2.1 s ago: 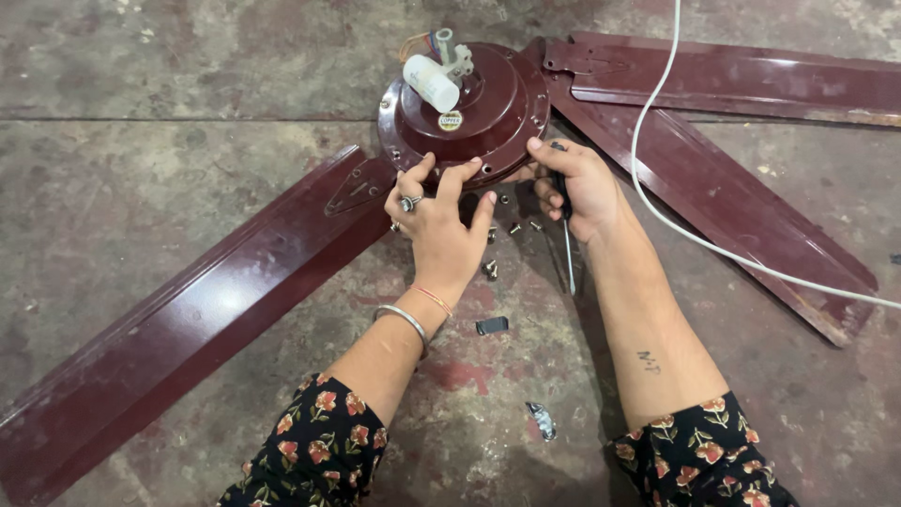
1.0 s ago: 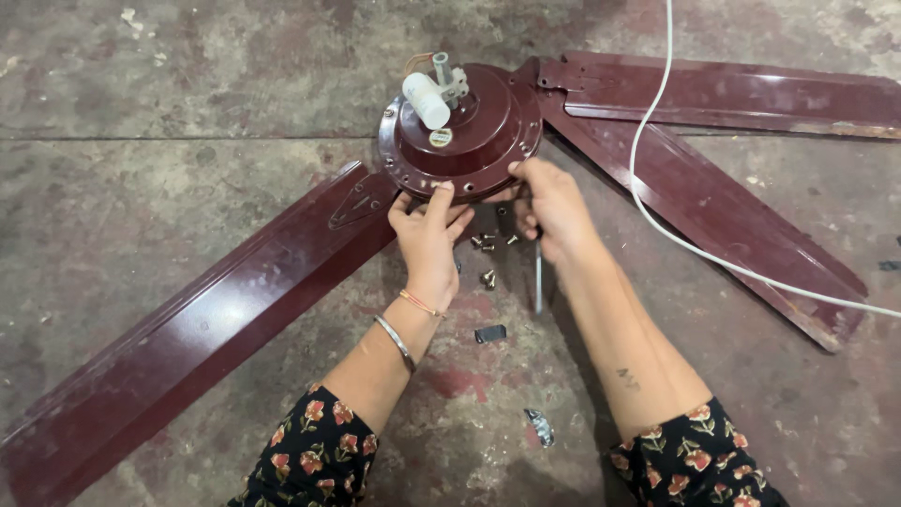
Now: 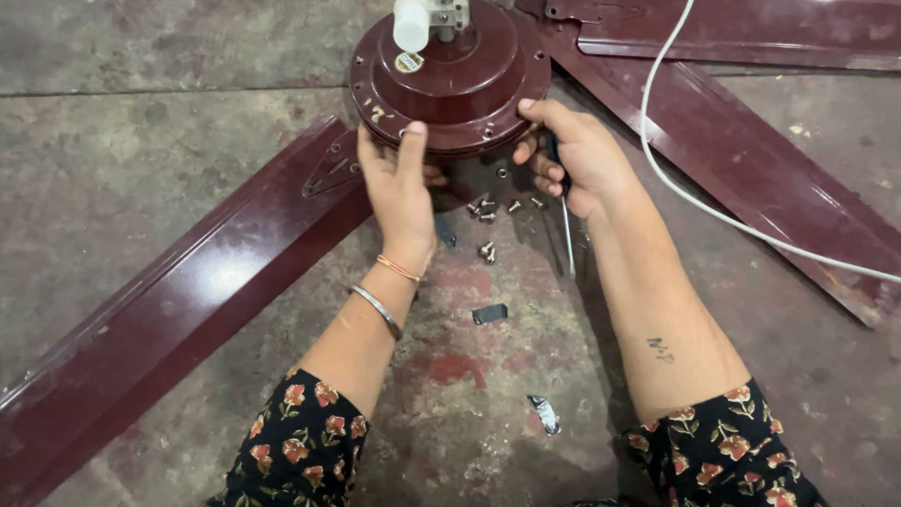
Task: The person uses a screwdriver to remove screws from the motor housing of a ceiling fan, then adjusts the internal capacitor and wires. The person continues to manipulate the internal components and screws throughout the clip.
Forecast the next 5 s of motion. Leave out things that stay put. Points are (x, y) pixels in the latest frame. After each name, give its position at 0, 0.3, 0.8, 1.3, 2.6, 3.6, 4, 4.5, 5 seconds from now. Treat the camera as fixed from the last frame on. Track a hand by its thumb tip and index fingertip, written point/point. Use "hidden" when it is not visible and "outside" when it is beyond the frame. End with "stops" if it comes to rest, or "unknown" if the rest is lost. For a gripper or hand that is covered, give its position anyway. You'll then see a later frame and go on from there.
maroon round fan motor housing: (450, 76) (450, 74) (448, 68) (448, 75) (452, 94) (453, 101) (465, 125) (443, 116) (445, 106)
black-handled screwdriver: (563, 200) (556, 202) (553, 202) (554, 207) (545, 231) (555, 191) (575, 200) (530, 142) (589, 59)
white cylindrical capacitor: (411, 23) (408, 23) (400, 25) (406, 25) (444, 26) (442, 47) (451, 78) (420, 114) (422, 97)
left hand: (417, 126)/(382, 107) (436, 123)/(389, 99) (430, 114)/(402, 99) (434, 121)/(400, 101) (423, 135)/(388, 122) (462, 154)/(378, 155) (477, 111)/(457, 9) (453, 126)/(396, 59) (456, 117)/(391, 44)
right hand: (530, 107)/(528, 129) (523, 102)/(518, 135) (530, 92)/(515, 131) (529, 107)/(514, 141) (489, 157)/(482, 194) (532, 125)/(542, 107) (571, 128)/(571, 122) (569, 97)/(582, 75) (654, 68)/(695, 44)

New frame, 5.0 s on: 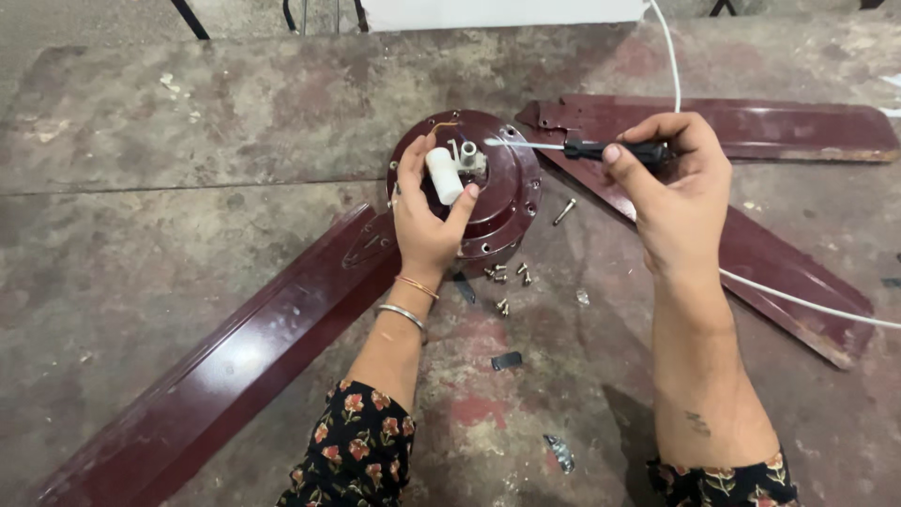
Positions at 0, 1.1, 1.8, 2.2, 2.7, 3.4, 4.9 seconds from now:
black-handled screwdriver: (567, 148) (515, 157) (534, 174) (520, 200) (527, 196) (529, 185) (493, 176)
white cylindrical capacitor: (445, 176) (451, 182) (457, 191) (451, 192) (492, 184) (496, 198) (434, 151)
left hand: (472, 190)/(423, 140) (470, 192)/(447, 155) (489, 185)/(433, 167) (474, 184)/(433, 148) (488, 179)/(438, 164) (487, 173)/(425, 143) (427, 129)/(416, 128)
right hand: (613, 153)/(638, 137) (512, 189)/(520, 173) (538, 199)/(547, 174) (527, 222)/(532, 194) (495, 232)/(526, 201) (503, 222)/(515, 194) (486, 193)/(500, 176)

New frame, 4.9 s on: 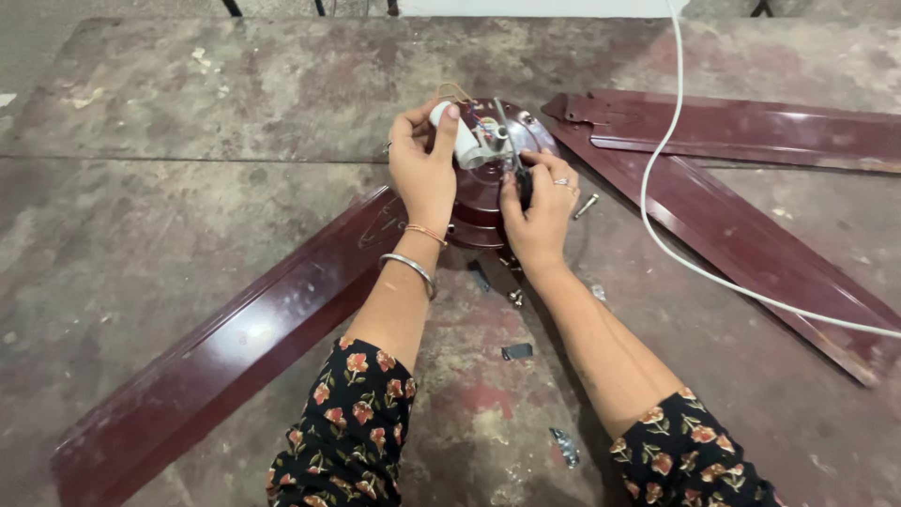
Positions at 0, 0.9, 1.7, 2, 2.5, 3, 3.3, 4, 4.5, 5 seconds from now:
maroon round fan motor housing: (486, 166) (494, 172) (473, 167) (467, 160) (466, 162) (465, 157) (464, 157) (469, 151) stops
black-handled screwdriver: (517, 163) (522, 168) (519, 158) (511, 154) (508, 158) (517, 186) (540, 177) (553, 176) (550, 182) (552, 185)
white cylindrical capacitor: (456, 132) (459, 131) (469, 161) (463, 159) (465, 164) (464, 162) (462, 163) (477, 161) (468, 158) (468, 161)
left hand: (451, 107)/(439, 107) (465, 101)/(445, 105) (491, 170)/(463, 119) (490, 170)/(454, 120) (492, 172)/(451, 126) (474, 185)/(448, 133) (477, 181)/(467, 143) (501, 177)/(450, 124) (484, 177)/(464, 130) (482, 177)/(462, 132)
right hand: (508, 180)/(523, 163) (512, 182)/(526, 166) (503, 175)/(515, 156) (500, 174)/(514, 165) (499, 173)/(509, 153) (498, 196)/(516, 177) (528, 187)/(538, 188) (552, 191)/(562, 172) (553, 198)/(560, 172) (557, 205)/(560, 176)

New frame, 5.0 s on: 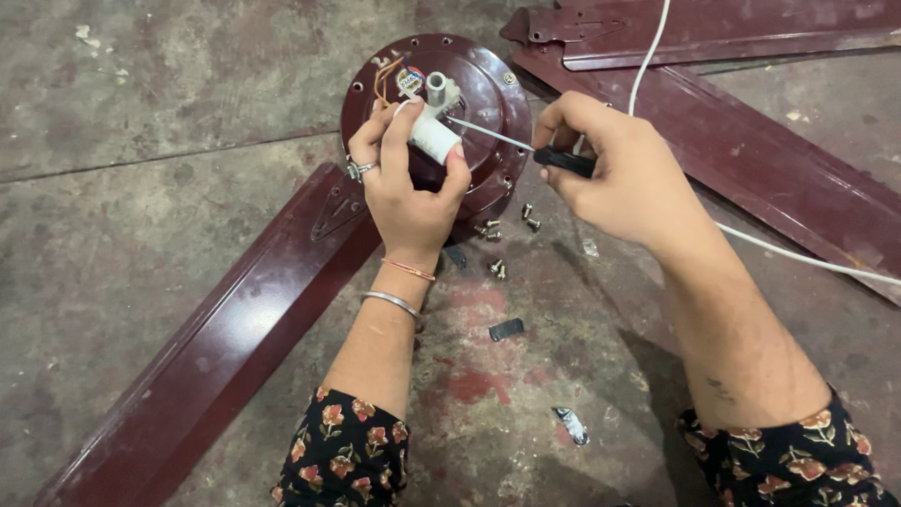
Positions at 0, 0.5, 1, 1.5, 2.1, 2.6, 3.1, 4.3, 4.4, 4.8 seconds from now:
black-handled screwdriver: (536, 151) (535, 152) (535, 151) (523, 160) (507, 143) (531, 132) (514, 133) (518, 143) (518, 139) (523, 135)
left hand: (452, 151)/(415, 102) (451, 151)/(412, 103) (450, 152)/(411, 103) (452, 147)/(409, 103) (455, 153)/(409, 113) (444, 149)/(396, 116) (439, 145)/(391, 113) (450, 148)/(403, 110) stops
right hand: (547, 175)/(546, 138) (544, 174)/(545, 138) (542, 175)/(548, 139) (529, 155)/(524, 191) (503, 169)/(511, 132) (529, 154)/(538, 119) (515, 152)/(520, 127) (527, 137)/(525, 152) (525, 137)/(525, 150) (531, 136)/(529, 137)

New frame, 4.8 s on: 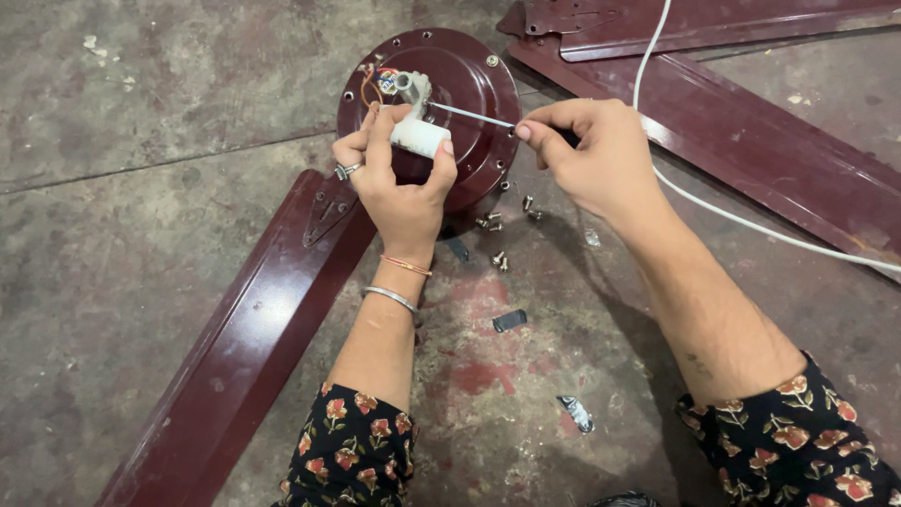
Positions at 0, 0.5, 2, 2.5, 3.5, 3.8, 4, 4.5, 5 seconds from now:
black-handled screwdriver: (517, 128) (516, 133) (513, 148) (498, 152) (518, 139) (519, 139) (517, 139) (511, 142) (505, 150)
right hand: (524, 129)/(523, 130) (521, 126)/(529, 168) (516, 149)/(526, 139) (506, 174)/(518, 152) (526, 148)/(539, 158) (525, 151)/(537, 161) (524, 151)/(534, 161) (519, 149)/(526, 154) (501, 149)/(517, 145)

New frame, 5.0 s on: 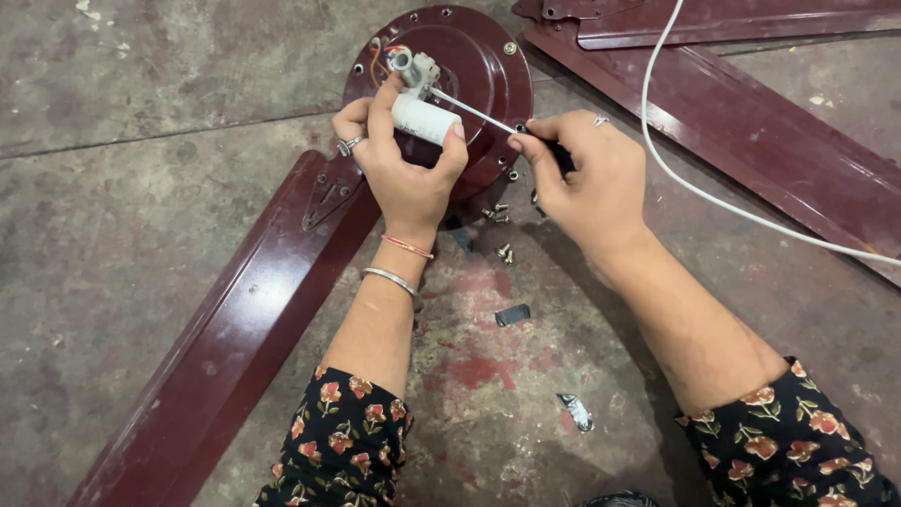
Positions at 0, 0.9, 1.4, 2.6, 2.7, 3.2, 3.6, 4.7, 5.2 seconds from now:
left hand: (458, 130)/(397, 78) (457, 131)/(396, 78) (459, 135)/(400, 82) (454, 133)/(397, 84) (453, 133)/(395, 81) (454, 133)/(396, 82) (453, 131)/(396, 82) (449, 131)/(381, 84) (441, 130)/(377, 92)
right hand: (516, 134)/(533, 130) (511, 150)/(520, 132) (516, 147)/(515, 137) (528, 146)/(529, 141) (518, 154)/(527, 134) (518, 138)/(528, 139) (523, 125)/(513, 166) (528, 131)/(531, 148) (526, 130)/(529, 141)

